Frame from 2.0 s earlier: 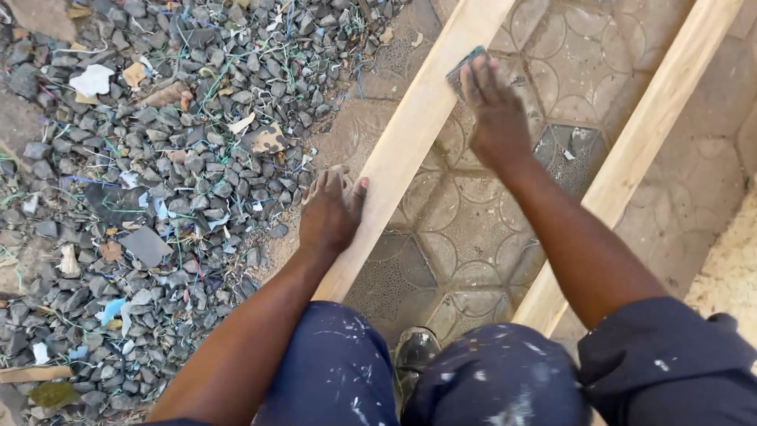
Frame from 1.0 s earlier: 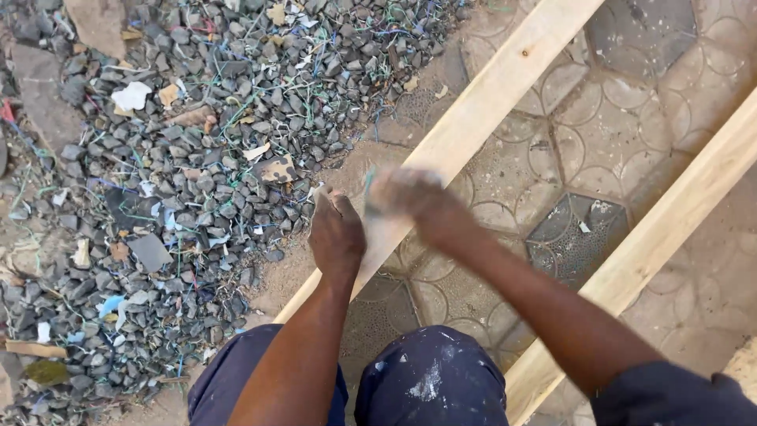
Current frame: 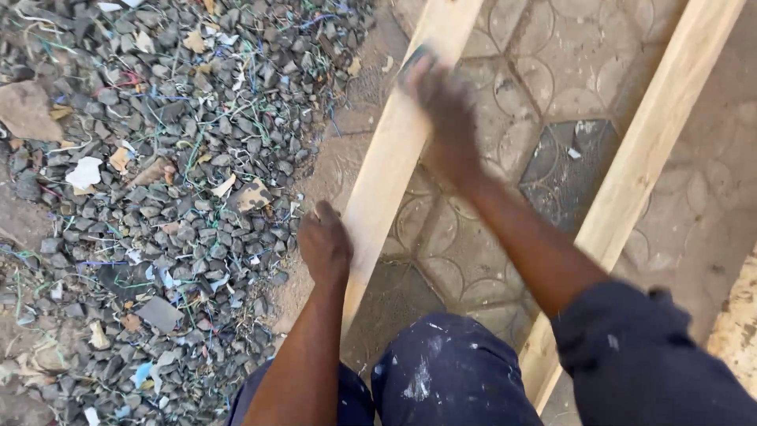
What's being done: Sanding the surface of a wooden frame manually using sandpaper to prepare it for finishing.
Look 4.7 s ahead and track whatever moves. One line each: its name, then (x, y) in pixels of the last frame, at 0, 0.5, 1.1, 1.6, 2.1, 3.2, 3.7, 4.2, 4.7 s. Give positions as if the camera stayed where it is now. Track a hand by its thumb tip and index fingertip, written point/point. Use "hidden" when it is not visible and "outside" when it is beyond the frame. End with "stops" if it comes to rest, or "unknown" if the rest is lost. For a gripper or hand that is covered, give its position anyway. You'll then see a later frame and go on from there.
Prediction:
gray sandpaper block with teal edge: (416, 67) (420, 109) (456, 58) (403, 214) (380, 286) (428, 89) (406, 150) (405, 157) (394, 139)
left hand: (323, 214)/(337, 230) (322, 207)/(333, 229) (335, 211)/(338, 229) (343, 188)/(323, 203) (343, 187)/(314, 196) (336, 192)/(346, 230) (332, 190)/(346, 226) stops
right hand: (444, 140)/(408, 99) (400, 133)/(416, 106) (446, 65)/(457, 65) (438, 158)/(388, 155) (392, 227)/(353, 242) (414, 97)/(436, 66) (387, 142)/(406, 114) (395, 162)/(401, 126) (398, 157)/(387, 113)

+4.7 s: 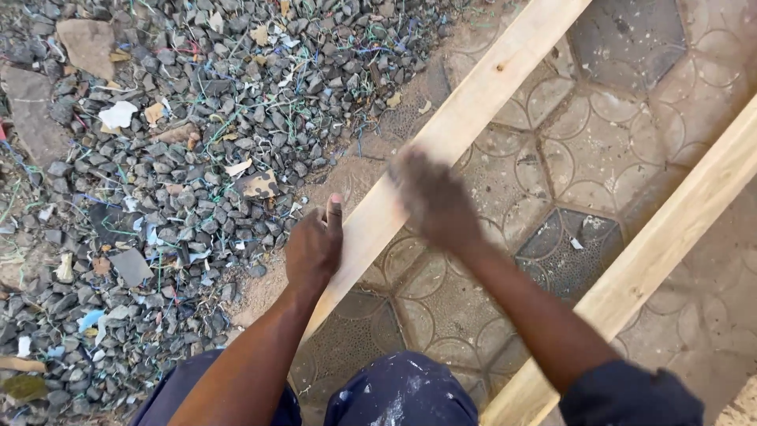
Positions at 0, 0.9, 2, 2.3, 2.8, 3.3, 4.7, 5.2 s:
gray sandpaper block with teal edge: (409, 174) (472, 98) (461, 100) (471, 104) (475, 101) (401, 181) (419, 173) (447, 175)
left hand: (339, 200)/(336, 237) (372, 216)/(342, 213) (362, 129)/(356, 138) (345, 99)/(348, 110) (355, 106)/(359, 118) (333, 92)/(340, 98) (365, 119)/(374, 120) (413, 169)/(410, 159)
right hand: (408, 192)/(410, 149) (417, 136)/(470, 74) (410, 151)/(467, 76) (457, 172)/(457, 92) (490, 129)/(457, 97) (415, 168)/(404, 164) (455, 209)/(423, 190) (470, 214)/(433, 174)

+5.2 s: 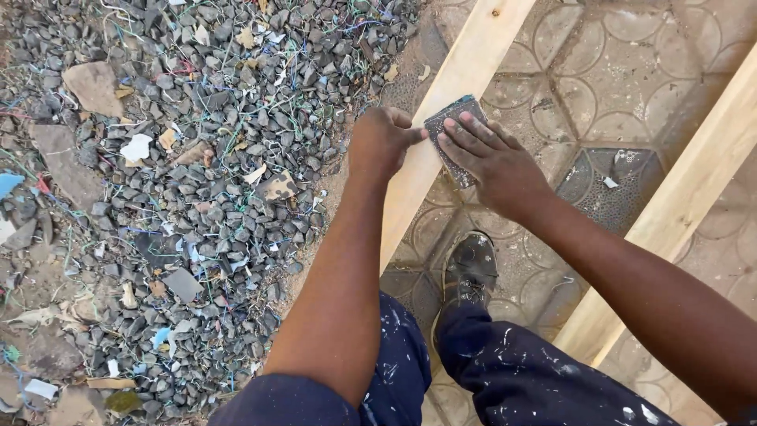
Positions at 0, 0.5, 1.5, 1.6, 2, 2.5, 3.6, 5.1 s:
gray sandpaper block with teal edge: (457, 136) (471, 120) (469, 120) (470, 119) (470, 120) (470, 120) (449, 141) (441, 141)
left hand: (420, 138)/(416, 128) (403, 136)/(417, 119) (396, 145)/(409, 143) (395, 147)/(408, 147) (400, 154)/(409, 142) (399, 138)/(413, 132) (402, 138)/(410, 131) (404, 144)/(407, 133)
right hand: (487, 171)/(442, 138) (492, 163)/(453, 123) (487, 169)/(452, 122) (486, 168)/(452, 122) (486, 168)/(451, 121) (477, 177)/(453, 120) (429, 124)/(436, 110) (419, 137)/(415, 126)

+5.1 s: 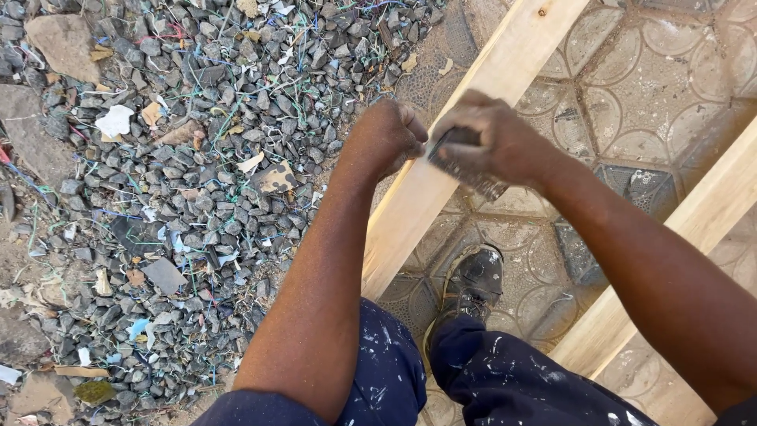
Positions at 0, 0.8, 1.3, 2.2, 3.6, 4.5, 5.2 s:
gray sandpaper block with teal edge: (466, 157) (503, 125) (472, 152) (466, 142) (461, 150) (495, 130) (488, 134)
left hand: (422, 153)/(426, 141) (414, 124)/(425, 131) (412, 119)/(418, 136) (409, 118)/(419, 136) (406, 99)/(419, 137) (422, 149)/(418, 148) (413, 178)/(422, 154)
right hand: (443, 151)/(437, 137) (477, 122)/(519, 80) (445, 138)/(483, 106) (443, 143)/(472, 105) (442, 145)/(465, 112) (468, 121)/(499, 88) (464, 123)/(496, 90)

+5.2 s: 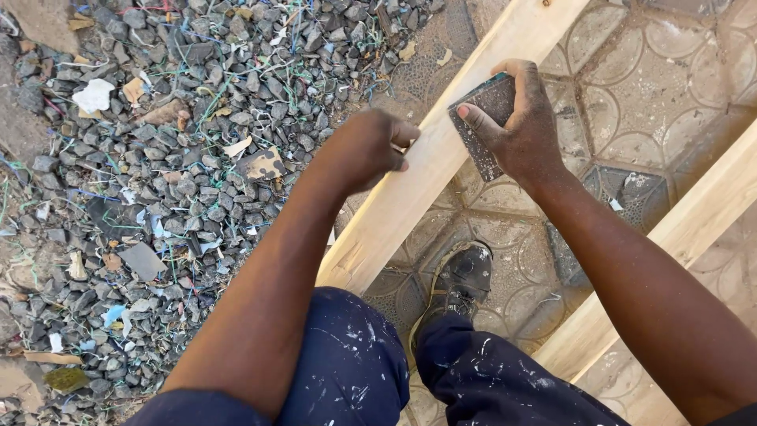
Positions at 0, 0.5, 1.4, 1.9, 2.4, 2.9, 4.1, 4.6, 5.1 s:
gray sandpaper block with teal edge: (485, 121) (484, 121) (485, 121) (484, 121) (483, 123) (484, 119) (431, 137) (447, 117) (444, 119)
left hand: (406, 164)/(415, 140) (397, 160)/(420, 136) (401, 150)/(403, 152) (375, 119)/(378, 126) (398, 171)/(402, 169) (387, 162)/(384, 174) (363, 93)/(364, 119) (371, 117)/(378, 122) (364, 112)/(372, 118)
right hand: (461, 108)/(496, 74) (461, 107)/(496, 77) (463, 109)/(499, 75) (463, 108)/(498, 75) (461, 110)/(496, 74) (460, 109)/(506, 66) (400, 195)/(376, 137) (451, 159)/(446, 125) (481, 162)/(437, 127)

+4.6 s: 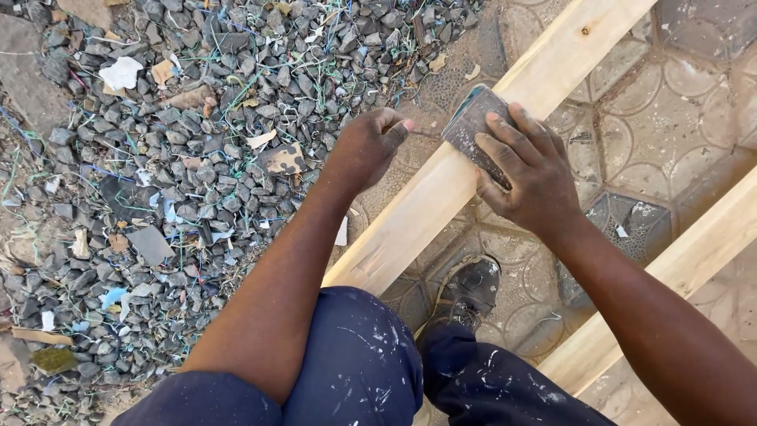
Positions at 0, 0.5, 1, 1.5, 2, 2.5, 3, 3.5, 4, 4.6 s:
gray sandpaper block with teal edge: (480, 130) (476, 132) (437, 167) (440, 158) (437, 155) (418, 203) (553, 89) (446, 168) (574, 79) (571, 80)
left hand: (405, 123)/(409, 128) (399, 117)/(403, 124) (385, 113)/(387, 118) (400, 136)/(404, 161) (380, 132)/(402, 175) (371, 122)/(381, 139) (383, 113)/(391, 124) (385, 111)/(394, 121) (457, 154)/(466, 144) (439, 157)/(457, 148)
right hand: (479, 172)/(478, 138) (508, 177)/(468, 139) (448, 187)/(421, 164) (446, 191)/(423, 163) (436, 192)/(419, 163) (453, 217)/(425, 190) (550, 149)/(536, 97) (501, 178)/(457, 145) (565, 136)/(553, 68) (558, 133)/(551, 68)

